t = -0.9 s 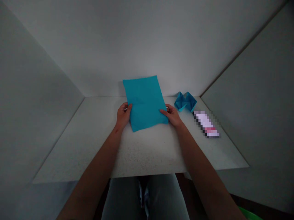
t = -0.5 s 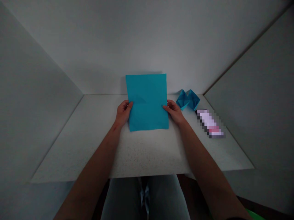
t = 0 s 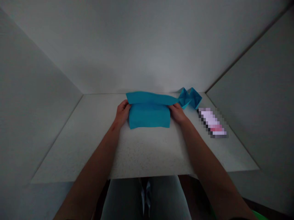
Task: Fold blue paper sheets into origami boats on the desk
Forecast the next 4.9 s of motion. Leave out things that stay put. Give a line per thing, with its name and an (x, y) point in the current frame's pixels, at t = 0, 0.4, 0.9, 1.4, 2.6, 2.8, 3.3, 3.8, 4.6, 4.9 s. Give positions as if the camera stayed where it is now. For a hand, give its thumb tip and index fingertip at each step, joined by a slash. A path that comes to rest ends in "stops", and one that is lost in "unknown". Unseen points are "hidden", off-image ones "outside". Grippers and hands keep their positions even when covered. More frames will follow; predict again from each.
blue origami paper: (149, 110) (148, 114) (147, 111) (150, 105) (148, 109) (148, 108) (150, 106) (150, 104) stops
left hand: (132, 104)/(133, 103) (136, 105)/(133, 101) (136, 104)/(129, 98) (138, 105)/(134, 104) (142, 113)/(142, 105) (141, 112)/(142, 104) (144, 117)/(142, 105) (143, 113)/(142, 104) (137, 104)/(137, 105) (135, 102)/(135, 103)
right hand: (165, 104)/(164, 104) (161, 107)/(162, 100) (158, 109)/(158, 103) (162, 103)/(163, 100) (157, 111)/(156, 105) (157, 109)/(156, 105) (160, 105)/(159, 102) (157, 110)/(159, 99) (157, 109)/(158, 101) (162, 103)/(162, 103)

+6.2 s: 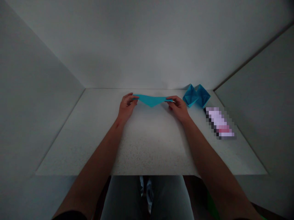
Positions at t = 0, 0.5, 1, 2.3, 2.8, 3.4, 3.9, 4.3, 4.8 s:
blue origami paper: (152, 101) (152, 100) (156, 103) (157, 101) (155, 102) (155, 106) (156, 103) (154, 97) (155, 97)
left hand: (137, 99)/(137, 98) (136, 98)/(133, 91) (136, 97)/(136, 94) (142, 104)/(143, 102) (142, 100)/(139, 103) (140, 100)/(140, 98) (141, 101)/(140, 98) (142, 100)/(138, 99) (146, 107)/(140, 102)
right hand: (166, 101)/(166, 99) (168, 100)/(168, 101) (170, 99)/(172, 94) (172, 97)/(174, 93) (168, 101)/(169, 100) (169, 100)/(168, 100) (168, 102)/(168, 99) (167, 100)/(169, 100) (168, 99)/(173, 99)

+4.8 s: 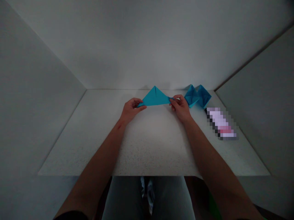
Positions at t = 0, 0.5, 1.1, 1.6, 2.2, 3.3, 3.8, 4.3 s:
blue origami paper: (155, 98) (154, 97) (159, 103) (151, 109) (154, 113) (157, 109) (157, 106) (153, 107)
left hand: (146, 107)/(141, 102) (143, 104)/(141, 100) (149, 110)/(145, 108) (148, 112)/(145, 100) (146, 110)/(146, 108) (146, 108)/(147, 101) (150, 110)/(148, 100) (147, 107)/(146, 104)
right hand: (169, 99)/(173, 99) (166, 103)/(168, 98) (168, 99)/(170, 99) (156, 112)/(152, 111) (159, 110)/(158, 108) (163, 103)/(164, 102) (164, 101)/(163, 100) (160, 107)/(159, 103)

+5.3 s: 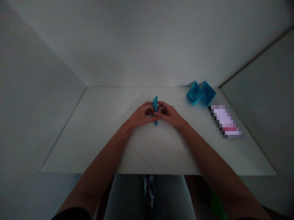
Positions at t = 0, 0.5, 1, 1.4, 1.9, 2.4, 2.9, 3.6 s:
blue origami paper: (156, 109) (156, 107) (153, 107) (155, 105) (155, 107) (156, 98) (154, 103) (148, 100)
left hand: (159, 119)/(153, 114) (157, 117)/(152, 110) (149, 108)/(148, 101) (152, 107)/(148, 105) (151, 102)/(148, 104) (144, 98)/(141, 97) (150, 102)/(150, 105) (134, 92)/(135, 97)
right hand: (154, 114)/(152, 103) (155, 112)/(153, 103) (160, 105)/(156, 98) (160, 104)/(160, 104) (160, 105)/(161, 106) (167, 98)/(171, 101) (158, 105)/(158, 111) (162, 103)/(160, 99)

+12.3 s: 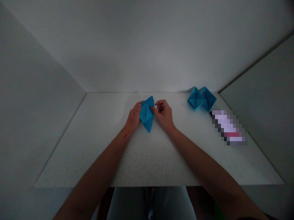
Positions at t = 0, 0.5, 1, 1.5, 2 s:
left hand: (140, 103)/(146, 103) (148, 107)/(148, 103) (146, 107)/(149, 105) (142, 101)/(146, 108) (140, 101)/(146, 107)
right hand: (151, 107)/(154, 106) (152, 104)/(153, 105) (154, 106)/(154, 108) (156, 106)/(156, 108) (160, 103)/(162, 105)

